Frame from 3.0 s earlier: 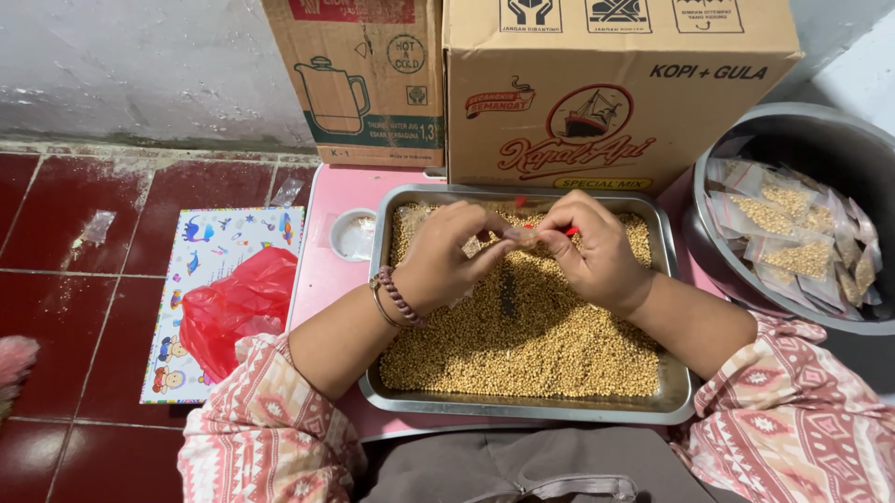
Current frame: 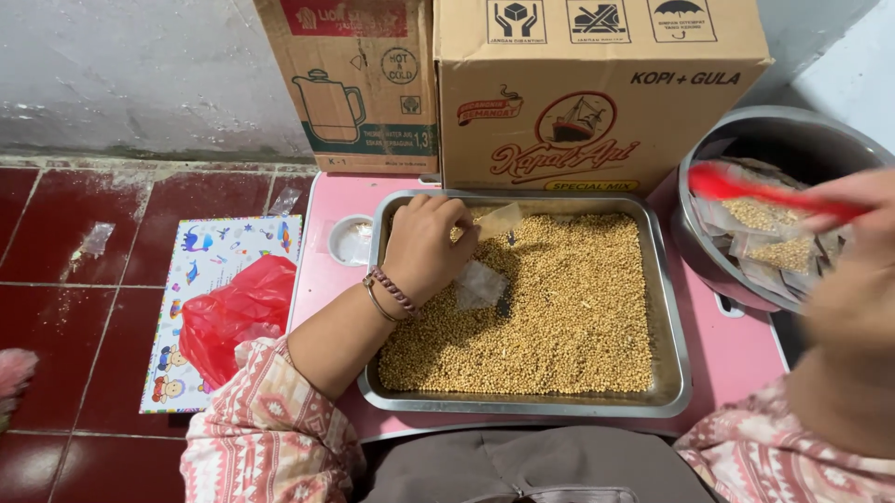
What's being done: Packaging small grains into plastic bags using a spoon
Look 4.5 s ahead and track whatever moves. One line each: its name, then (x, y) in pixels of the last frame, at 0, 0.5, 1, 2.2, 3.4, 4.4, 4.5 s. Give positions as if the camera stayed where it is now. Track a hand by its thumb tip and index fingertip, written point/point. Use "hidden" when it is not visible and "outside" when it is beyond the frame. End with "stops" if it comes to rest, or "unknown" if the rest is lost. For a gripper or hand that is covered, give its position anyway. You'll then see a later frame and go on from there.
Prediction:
red plastic spoon: (776, 196) (576, 247) (591, 241) (598, 230) (646, 255) (607, 204) (599, 188)
small clear zip bag: (495, 222) (487, 224) (485, 219) (485, 213) (468, 212) (481, 231) (483, 233)
left hand: (476, 234)/(464, 229) (464, 231)/(460, 224) (462, 226)/(460, 222) (463, 220)/(460, 214) (459, 215)/(455, 199) (483, 231)/(478, 224) (482, 232)/(482, 225)
right hand: outside/(801, 204) (597, 289)/(586, 271) (609, 245)/(597, 245) (634, 212)/(617, 225) (667, 209)/(651, 228) (682, 151)/(655, 162) (669, 138)/(646, 147)

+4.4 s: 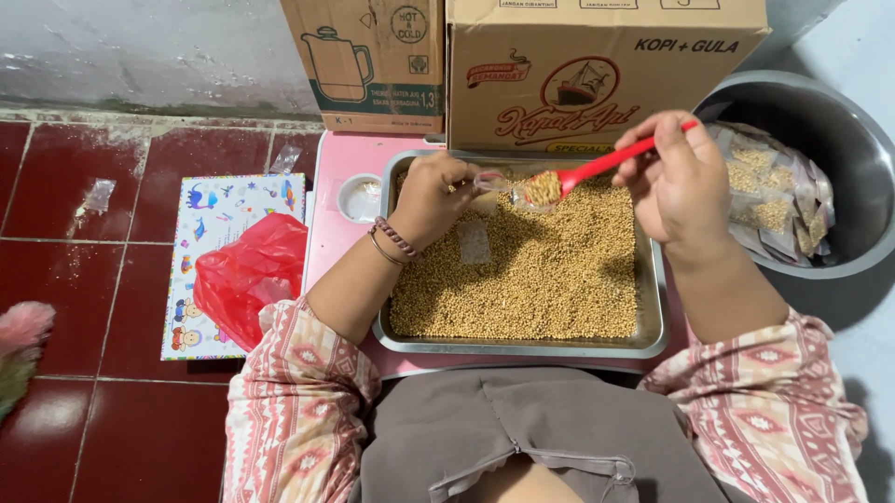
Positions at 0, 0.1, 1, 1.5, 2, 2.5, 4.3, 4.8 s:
red plastic spoon: (604, 163) (597, 148) (567, 163) (539, 191) (536, 191) (539, 198) (810, 132) (598, 179)
small clear zip bag: (485, 189) (487, 191) (491, 193) (488, 192) (487, 192) (505, 207) (795, 112) (768, 132)
left hand: (486, 188)/(483, 182) (486, 189)/(486, 183) (507, 221)/(481, 207) (498, 213)/(480, 191) (500, 205)/(484, 186) (502, 208)/(497, 204) (470, 181)/(472, 153) (475, 180)/(472, 174)
right hand: (676, 114)/(650, 124) (665, 101)/(643, 110) (609, 128)/(590, 142) (574, 201)/(562, 195) (511, 216)/(519, 196) (521, 206)/(520, 202) (883, 81)/(850, 97) (594, 165)/(588, 160)

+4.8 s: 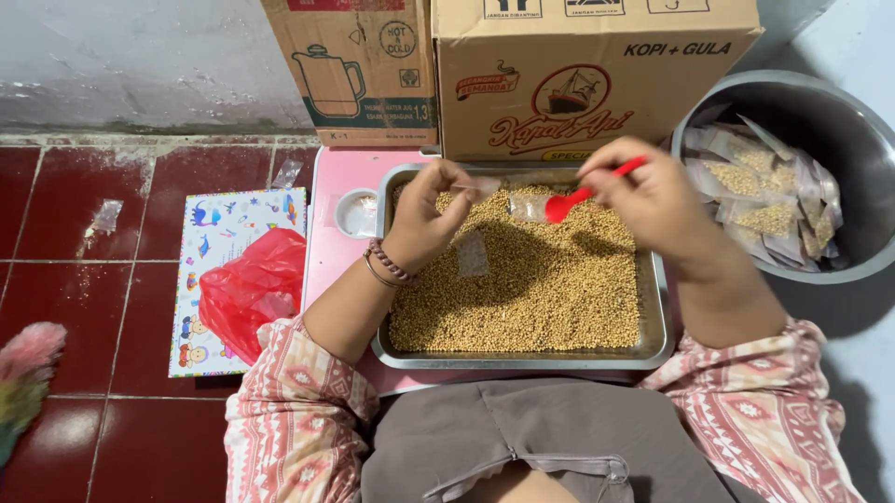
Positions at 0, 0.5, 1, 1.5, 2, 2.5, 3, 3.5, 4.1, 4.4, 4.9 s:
red plastic spoon: (593, 189) (555, 214) (565, 200) (553, 229) (552, 218) (585, 156) (565, 167) (556, 182) (541, 198) (533, 216) (543, 208)
small clear zip bag: (477, 187) (509, 205) (493, 204) (492, 194) (491, 199) (492, 202) (485, 202) (482, 203) (485, 196) (493, 210) (500, 209)
left hand: (469, 192)/(466, 187) (500, 219)/(494, 206) (489, 208)/(481, 204) (486, 202)/(483, 204) (485, 201)/(494, 177) (487, 202)/(494, 180) (507, 224)/(497, 177) (498, 220)/(484, 180) (499, 217)/(481, 181) (506, 232)/(495, 197) (505, 220)/(498, 198)
right hand: (589, 174)/(582, 169) (532, 204)/(535, 208) (569, 169)/(558, 180) (546, 202)/(544, 208) (566, 174)/(558, 181) (629, 118)/(622, 123) (600, 135)/(596, 141) (574, 167)/(571, 174) (524, 215)/(527, 202) (503, 230)/(507, 222) (520, 211)/(522, 212)

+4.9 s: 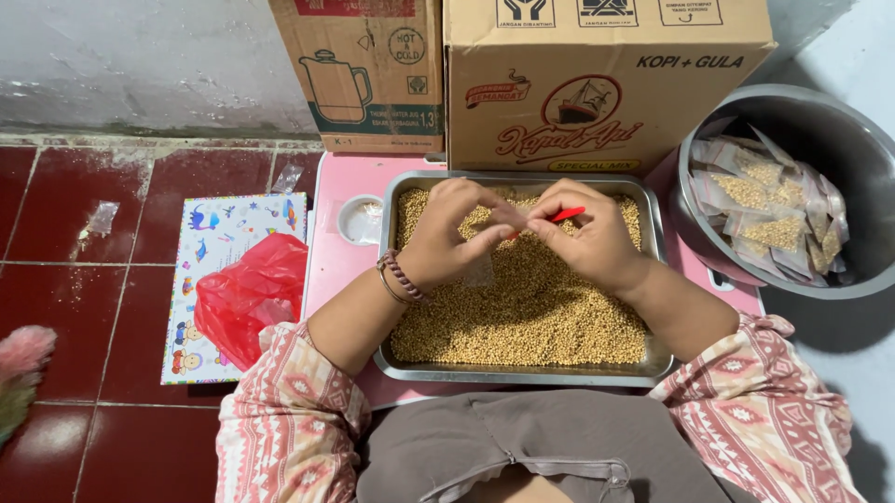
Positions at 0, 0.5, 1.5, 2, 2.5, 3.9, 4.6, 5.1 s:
red plastic spoon: (551, 219) (544, 230) (554, 224) (550, 233) (558, 228) (565, 236) (847, 162) (818, 160)
small clear zip bag: (508, 219) (508, 241) (511, 236) (514, 241) (514, 232) (522, 245) (832, 126) hidden
left hand: (512, 231)/(505, 209) (510, 244)/(506, 240) (511, 235)/(505, 236) (512, 244)/(508, 244) (507, 232)/(504, 227) (511, 246)/(514, 238) (494, 282)/(493, 240) (480, 272)/(483, 252)
right hand: (527, 222)/(529, 224) (522, 237)/(526, 239) (524, 239)/(525, 227) (526, 243)/(525, 242) (533, 232)/(533, 230) (539, 240)/(540, 245) (875, 111)/(882, 111) unknown

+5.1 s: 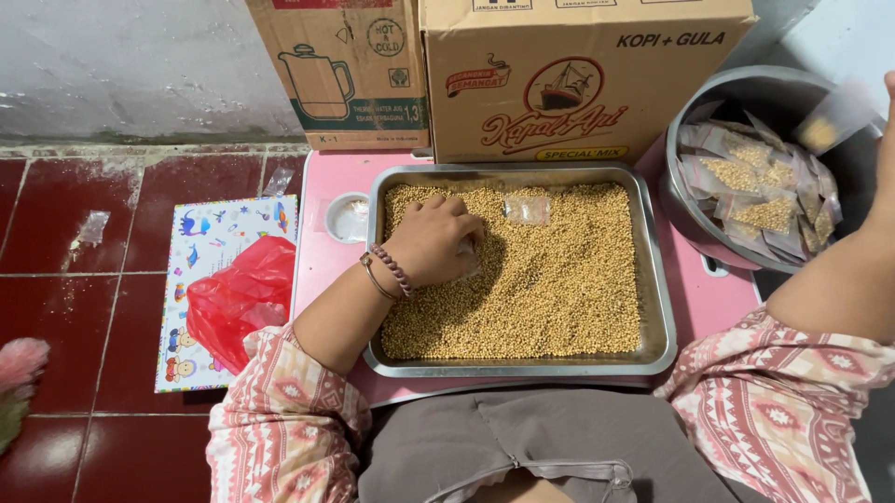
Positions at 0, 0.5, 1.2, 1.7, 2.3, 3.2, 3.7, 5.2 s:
red plastic spoon: (808, 136) (772, 133) (548, 228) (532, 242) (522, 261) (578, 151) (571, 159) (550, 210)
small clear zip bag: (468, 256) (468, 229) (466, 188) (453, 187) (458, 184) (479, 206) (484, 214) (477, 200)
left hand: (472, 263)/(474, 243) (467, 258)/(467, 252) (457, 198)/(455, 164) (460, 194)/(463, 184) (470, 187)/(460, 182) (483, 202)/(484, 206) (489, 209)/(490, 208) (489, 210)/(480, 189)

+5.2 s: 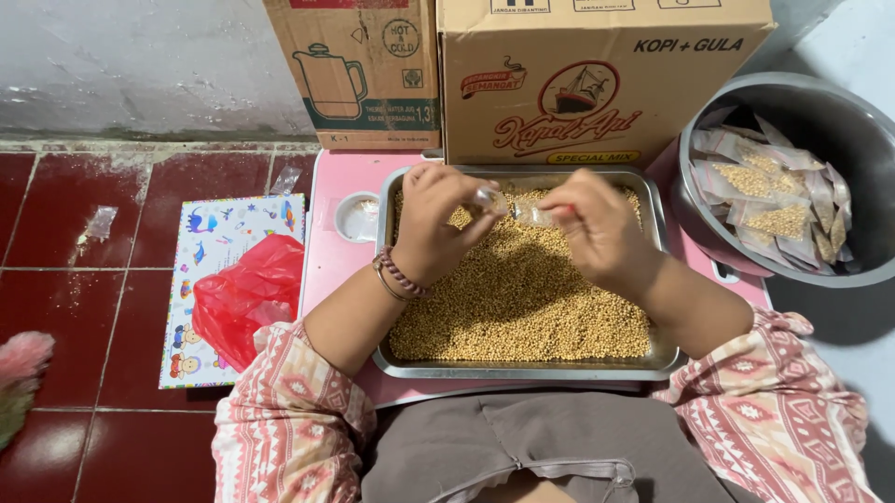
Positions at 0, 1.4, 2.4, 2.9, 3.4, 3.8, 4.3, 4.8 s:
red plastic spoon: (562, 212) (553, 224) (793, 119) (638, 203) (621, 223) (602, 227) (553, 215) (581, 180)
small clear zip bag: (488, 201) (512, 223) (749, 118) hidden hidden hidden hidden hidden
small clear zip bag: (533, 212) (533, 212) (533, 212) (533, 212) (529, 216) (522, 231) (502, 236) (488, 185)
left hand: (500, 212)/(491, 190) (509, 227)/(507, 222) (499, 226)/(498, 209) (503, 247)/(521, 224) (503, 244)/(520, 225) (507, 256)/(520, 234) (505, 247)/(501, 238) (484, 189)/(485, 186)
right hand: (560, 211)/(540, 207) (520, 222)/(519, 221) (787, 117)/(781, 121) (587, 212)/(559, 194) (570, 233)/(544, 228) (541, 251)/(535, 241) (516, 231)/(519, 211) (619, 134)/(590, 167)

